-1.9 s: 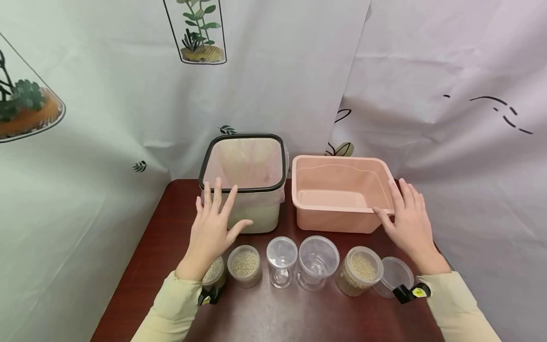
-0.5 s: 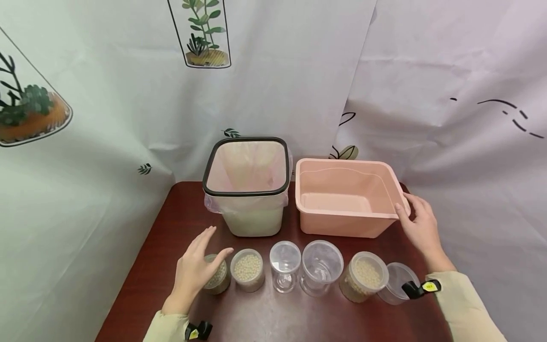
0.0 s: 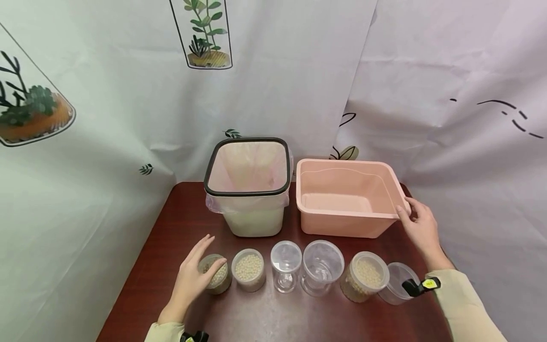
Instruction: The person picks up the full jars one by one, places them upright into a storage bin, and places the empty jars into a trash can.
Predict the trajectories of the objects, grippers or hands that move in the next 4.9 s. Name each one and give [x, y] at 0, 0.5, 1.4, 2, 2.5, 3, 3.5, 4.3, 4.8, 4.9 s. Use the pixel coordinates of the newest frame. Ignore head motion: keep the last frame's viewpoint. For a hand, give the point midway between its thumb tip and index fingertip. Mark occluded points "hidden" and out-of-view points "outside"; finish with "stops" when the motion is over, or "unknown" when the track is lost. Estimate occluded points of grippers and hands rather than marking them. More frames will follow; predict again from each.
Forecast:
clear jar of soybeans: [215, 275] [215, 275] [215, 272] [215, 272] [215, 273] [208, 268] [207, 258] [222, 237] [237, 225] [241, 223]
left hand: [212, 251] [204, 262] [209, 277] [212, 279] [210, 278] [202, 274] [201, 267] [213, 245] [229, 234] [233, 232]

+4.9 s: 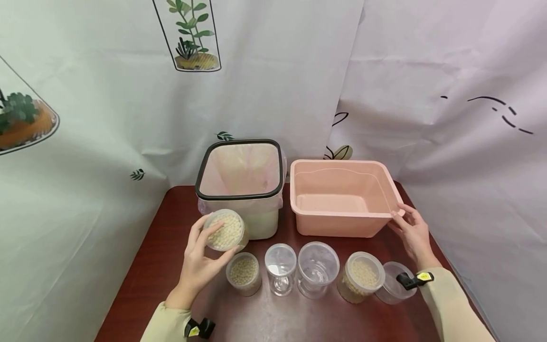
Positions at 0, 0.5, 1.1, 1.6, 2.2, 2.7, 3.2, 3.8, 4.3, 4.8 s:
clear jar of soybeans: [227, 232] [242, 220] [259, 215] [280, 209] [302, 197] [314, 190] [321, 186] [324, 182] [321, 191] [318, 197]
left hand: [224, 237] [239, 227] [256, 222] [280, 218] [302, 205] [312, 196] [319, 190] [323, 182] [321, 189] [317, 200]

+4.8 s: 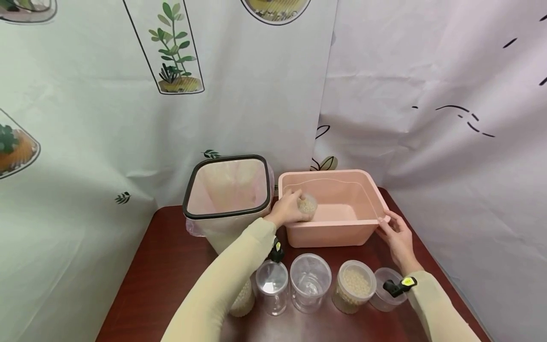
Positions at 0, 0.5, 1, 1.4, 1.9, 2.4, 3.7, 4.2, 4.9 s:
clear jar of soybeans: [304, 207] [306, 211] [307, 214] [303, 218] stops
left hand: [304, 210] [306, 213] [305, 215] [303, 214] [308, 204] [309, 195] [255, 227] [240, 251] [230, 281]

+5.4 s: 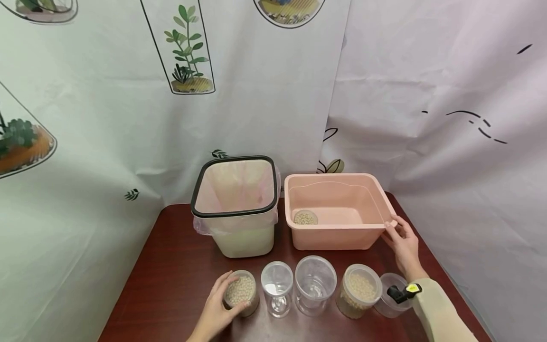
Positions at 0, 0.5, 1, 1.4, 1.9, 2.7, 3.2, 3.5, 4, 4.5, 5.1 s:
clear jar of soybeans: [241, 293] [241, 292] [238, 286] [237, 281] [236, 270] [243, 247] [263, 235] [273, 232] [289, 224] [302, 219] [318, 209]
left hand: [240, 294] [240, 297] [237, 290] [236, 283] [234, 272] [238, 251] [257, 240] [267, 234] [284, 224] [299, 220] [318, 211]

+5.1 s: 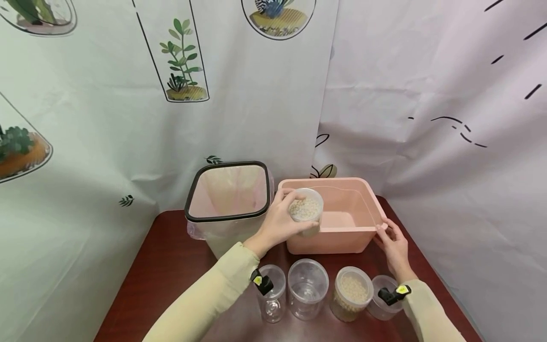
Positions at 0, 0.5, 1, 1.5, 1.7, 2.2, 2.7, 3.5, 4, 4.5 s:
clear jar of soybeans: [305, 210] [318, 207] [323, 203] [331, 203] [330, 202] [332, 207] [336, 214] [331, 218] [328, 221] [326, 222]
left hand: [309, 213] [321, 207] [326, 201] [334, 203] [334, 201] [334, 207] [338, 216] [333, 219] [324, 216] [327, 215]

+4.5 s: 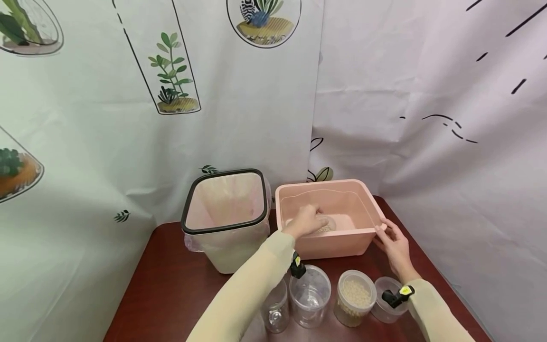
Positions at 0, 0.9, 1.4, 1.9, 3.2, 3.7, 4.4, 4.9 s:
large clear jar of soybeans: [355, 297] [355, 297] [355, 297] [355, 297] [355, 298] [355, 297] [359, 280] [360, 268]
left hand: [324, 218] [346, 243] [367, 278] [373, 298] [367, 299] [367, 299] [369, 279] [371, 264]

